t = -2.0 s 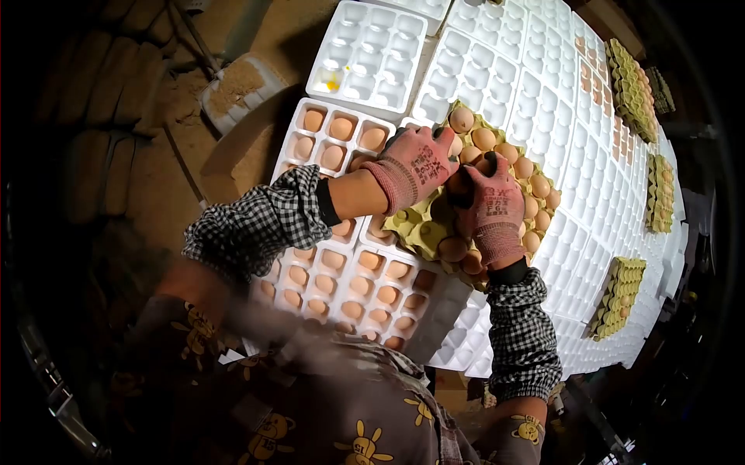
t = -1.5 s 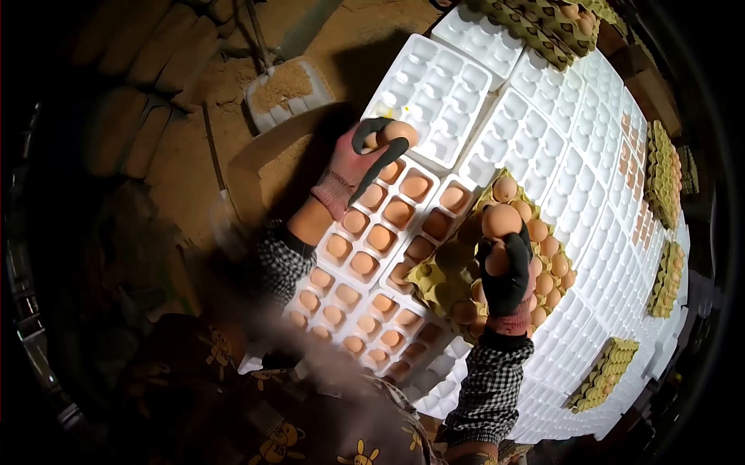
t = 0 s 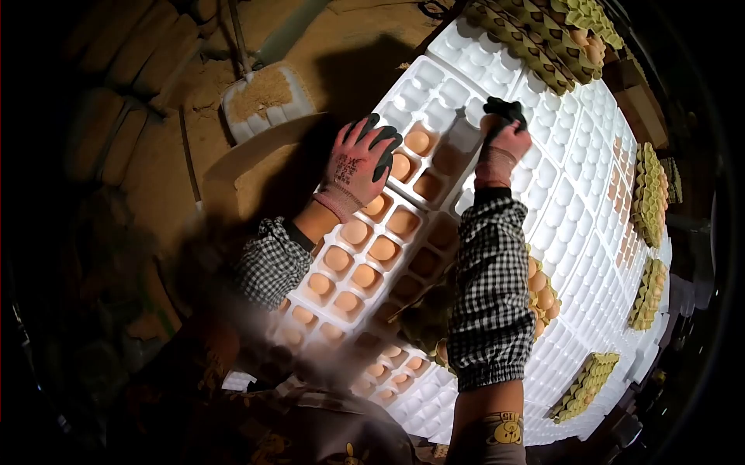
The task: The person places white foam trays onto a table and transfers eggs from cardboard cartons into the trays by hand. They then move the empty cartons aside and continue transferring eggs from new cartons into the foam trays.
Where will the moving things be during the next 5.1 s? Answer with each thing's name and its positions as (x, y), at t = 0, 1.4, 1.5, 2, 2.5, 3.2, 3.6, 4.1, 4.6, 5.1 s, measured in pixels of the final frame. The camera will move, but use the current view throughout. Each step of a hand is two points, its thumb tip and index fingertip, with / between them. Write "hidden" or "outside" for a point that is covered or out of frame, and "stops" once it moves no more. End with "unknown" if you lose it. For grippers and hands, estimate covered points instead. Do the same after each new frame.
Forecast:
green cardboard egg carton: (448, 312) (448, 312) (448, 312) (448, 312) (448, 312) (486, 306) (376, 298) stops
handful of brown eggs: hidden (518, 244) (515, 229) (391, 117) (418, 83) (434, 91) stops
handful of brown eggs: hidden (575, 304) (565, 299) (527, 207) (466, 92) (478, 118) stops
handful of brown eggs: hidden hidden hidden hidden hidden (459, 353) (459, 353) (386, 363) (398, 316) (476, 273)
handful of brown eggs: hidden hidden hidden hidden hidden hidden (419, 364) (444, 383) (461, 374) (524, 272)
left hand: (383, 163)/(393, 139) (504, 258)/(521, 244) (501, 262)/(518, 245) (391, 139)/(396, 106) (432, 90)/(437, 65) (437, 286)/(442, 263) (296, 295)/(285, 268) (384, 392)/(393, 370) (405, 355)/(418, 334) (477, 295)/(484, 266)
right hand: (509, 114)/(492, 107) (574, 308)/(581, 281) (565, 303)/(570, 279) (523, 218)/(539, 195) (457, 91)/(465, 71) (523, 345)/(531, 334) (445, 351)/(458, 324) (433, 386)/(443, 377) (457, 381)/(467, 357) (513, 286)/(534, 270)

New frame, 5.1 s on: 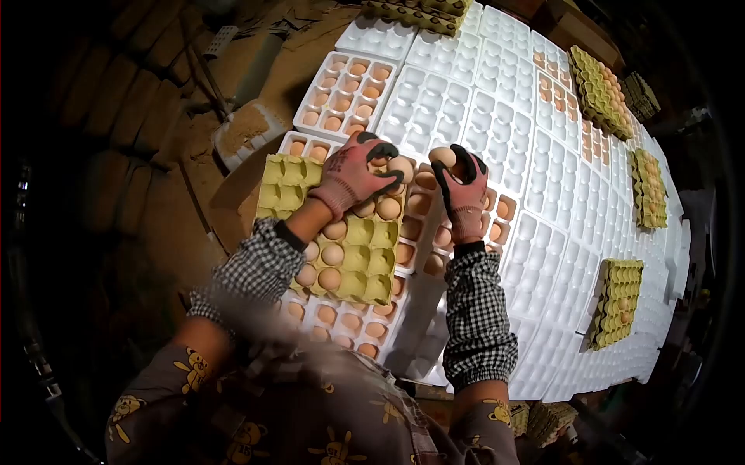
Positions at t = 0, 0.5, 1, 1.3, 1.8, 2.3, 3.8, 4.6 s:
handful of brown eggs: (393, 169) (400, 136) stops
handful of brown eggs: (445, 160) (440, 121) (432, 128) stops
handful of brown eggs: hidden hidden (369, 178) (347, 148) (350, 154) (402, 81) (408, 90) (408, 90)
handful of brown eggs: hidden (388, 208) (388, 208) (405, 207) (428, 139) (441, 102) (448, 109) (448, 109)
handful of brown eggs: hidden hidden hidden (306, 263) (306, 263) (306, 263) (304, 263) (457, 88)
handful of brown eggs: hidden hidden hidden (331, 239) (331, 239) (331, 239) (336, 238) (493, 102)
left hand: (392, 179)/(389, 154) (392, 133)/(396, 113) (372, 167)/(382, 152) (343, 150)/(351, 142) (354, 166)/(357, 137) (418, 76)/(420, 61) (302, 279)/(309, 267) (456, 98)/(452, 76)
right hand: (434, 170)/(451, 153) (432, 120)/(440, 104) (416, 168)/(419, 137) (398, 208)/(399, 190) (424, 139)/(429, 130) (434, 110)/(434, 89) (337, 251)/(335, 243) (490, 114)/(503, 99)

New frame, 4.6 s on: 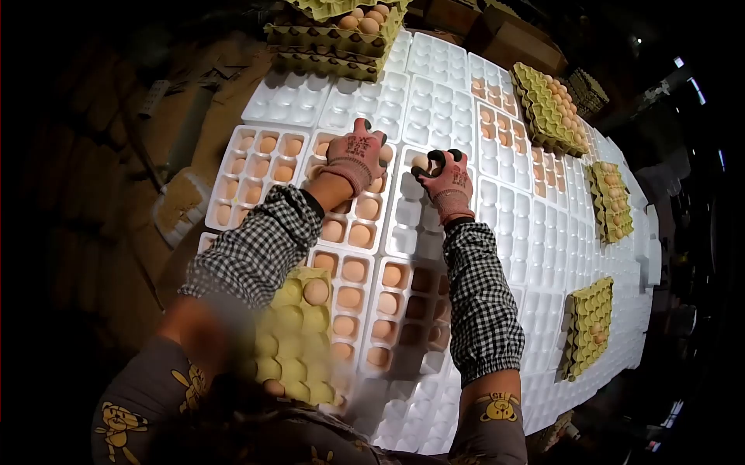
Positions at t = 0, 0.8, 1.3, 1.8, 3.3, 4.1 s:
green cardboard egg carton: (289, 331) (289, 331) (272, 325) (270, 335) (293, 372) (403, 426)
green carton with three eggs: (590, 325) (590, 325) (590, 325) (590, 325) (589, 323) (611, 311)
left hand: (378, 169)/(372, 141) (335, 202)/(346, 186) (218, 295)/(205, 268) (217, 296)/(204, 269) (283, 393)/(267, 370) (410, 429)/(414, 416)
right hand: (422, 177)/(436, 155) (412, 206)/(423, 182) (274, 400)/(265, 375) (423, 199)/(439, 182) (561, 369)/(589, 352) (592, 346)/(606, 335)

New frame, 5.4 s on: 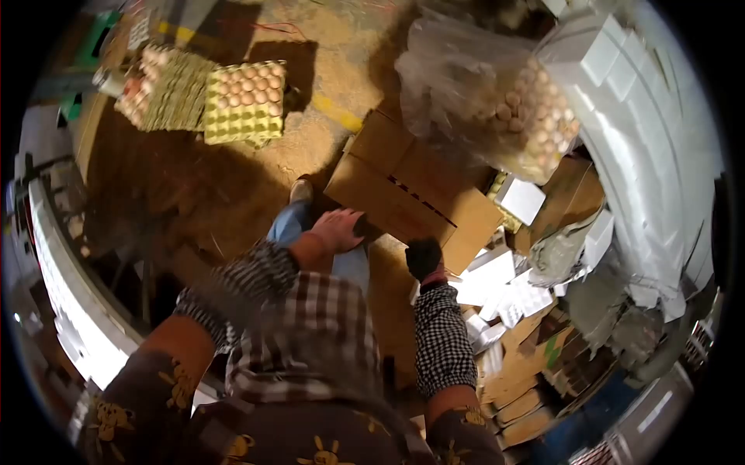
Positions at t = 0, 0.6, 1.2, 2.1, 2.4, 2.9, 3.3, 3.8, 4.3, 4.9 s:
brown cardboard box: (413, 192) (396, 206) (395, 211) (476, 213) stops
yellow cardboard egg tray: hidden (429, 220) (460, 217) (446, 263) (462, 323) (408, 276) (250, 295) (195, 152) (269, 117) (301, 133)
yellow cardboard egg tray: hidden (415, 191) (415, 191) (415, 182) (468, 211) (419, 325) (208, 341) (170, 148) (267, 117) (288, 127)
stack of green cartons with eggs: (244, 102) (244, 102) (244, 102) (244, 102) (244, 102) (244, 102) (244, 102) (244, 102) (231, 89) (255, 88)
left hand: (363, 239)/(361, 212) (382, 230)/(385, 218) (360, 249)/(367, 237) (379, 227)/(389, 198) (386, 247)/(409, 210) (332, 367)/(378, 325) (271, 393)/(276, 346) (160, 182)/(169, 169) (213, 115)/(221, 107) (211, 125)/(218, 106)
right hand: (427, 238)/(420, 237) (465, 213)/(458, 215) (467, 199)/(464, 196) (462, 305)/(454, 294) (477, 361)/(477, 355) (450, 336)/(434, 309) (325, 307)/(325, 272) (269, 172)/(274, 157) (298, 108)/(303, 106) (280, 140)/(288, 138)

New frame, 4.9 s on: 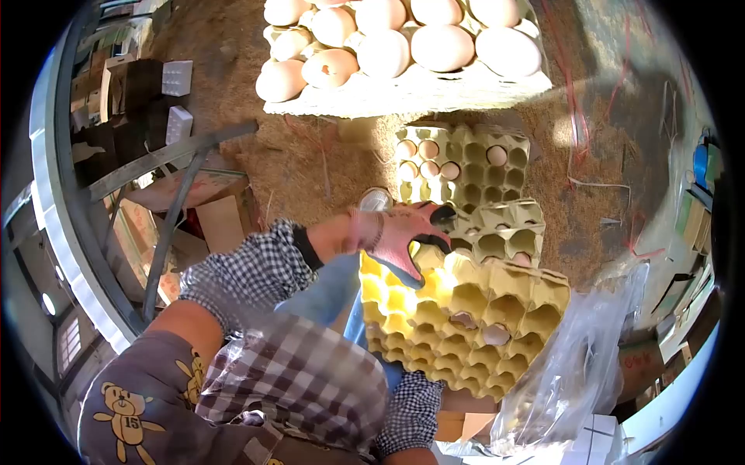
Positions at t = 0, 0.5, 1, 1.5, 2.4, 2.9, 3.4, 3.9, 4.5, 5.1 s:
yellow cardboard egg tray: (460, 320) (445, 238) (452, 242) (449, 253) (460, 292) (441, 387) (309, 457) hidden (107, 357) (125, 364)
yellow cardboard egg tray: (460, 316) (447, 234) (453, 238) (451, 249) (462, 284) (440, 381) (304, 451) hidden (108, 359) (124, 365)
stack of green cartons with eggs: (495, 230) (491, 160) (489, 168) (490, 175) (489, 203) (473, 294) (255, 380) (72, 379) (121, 363) (108, 376)
left hand: (413, 282)/(448, 247) (438, 185)/(450, 165) (456, 146)/(443, 135) (468, 157)/(457, 145) (457, 181)/(462, 156) (430, 276)/(441, 238) (189, 393)/(191, 363) (87, 403)/(84, 380) (130, 383)/(134, 374) (143, 400)/(146, 393)
right hand: (441, 273)/(446, 264) (441, 260)/(445, 252) (443, 258)/(448, 251) (439, 261)/(443, 253) (436, 271)/(441, 263) (445, 331)/(456, 313) (317, 414)/(330, 392) (108, 421)/(91, 395) (89, 346)/(86, 333) (112, 362)/(103, 340)

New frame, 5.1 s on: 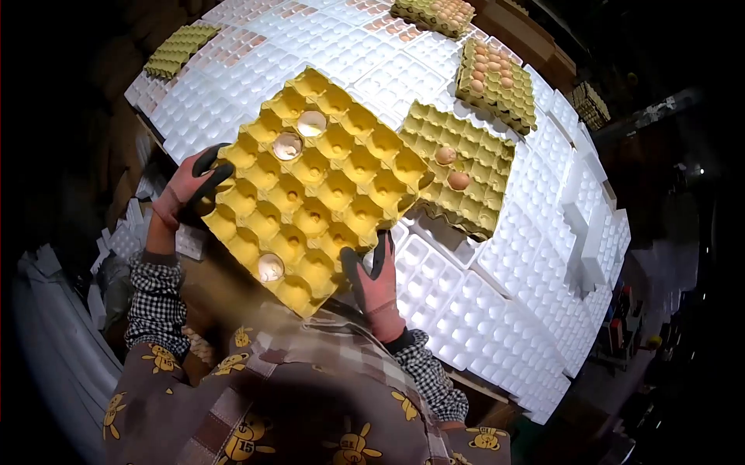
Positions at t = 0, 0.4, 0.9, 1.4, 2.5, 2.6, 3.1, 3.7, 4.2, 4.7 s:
green carton with three eggs: (458, 166) (458, 166) (458, 166) (470, 166) (508, 210) stops
yellow cardboard egg tray: (312, 189) (529, 208) (540, 284) stops
yellow cardboard egg tray: (312, 193) (529, 211) (540, 286) stops
stack of green cartons with eggs: (323, 157) (340, 213) (307, 198) (321, 197) (313, 199) stops
handful of brown eggs: hidden (284, 173) (284, 173) (284, 173) (284, 173) (284, 173) (255, 132) (314, 109) (286, 89) (269, 95)
handful of brown eggs: hidden (362, 226) (362, 226) (362, 226) (362, 226) (362, 226) (298, 169) (334, 125) (319, 92) (274, 97)
left hand: (223, 167)/(229, 150) (295, 176)/(303, 120) (240, 164)/(246, 160) (249, 168)/(255, 163) (267, 160)/(271, 159) (263, 154)/(269, 163) (247, 136)/(262, 121) (297, 122)/(300, 110) (277, 98)/(284, 89) (252, 112)/(264, 96)
right hand: (344, 260)/(380, 226) (550, 284)/(549, 260) (450, 258)/(438, 245) (451, 199)/(448, 198) (365, 199)/(352, 184) (378, 207)/(365, 192) (304, 176)/(319, 159) (341, 125)/(349, 113) (312, 99)/(334, 88) (268, 112)/(274, 101)

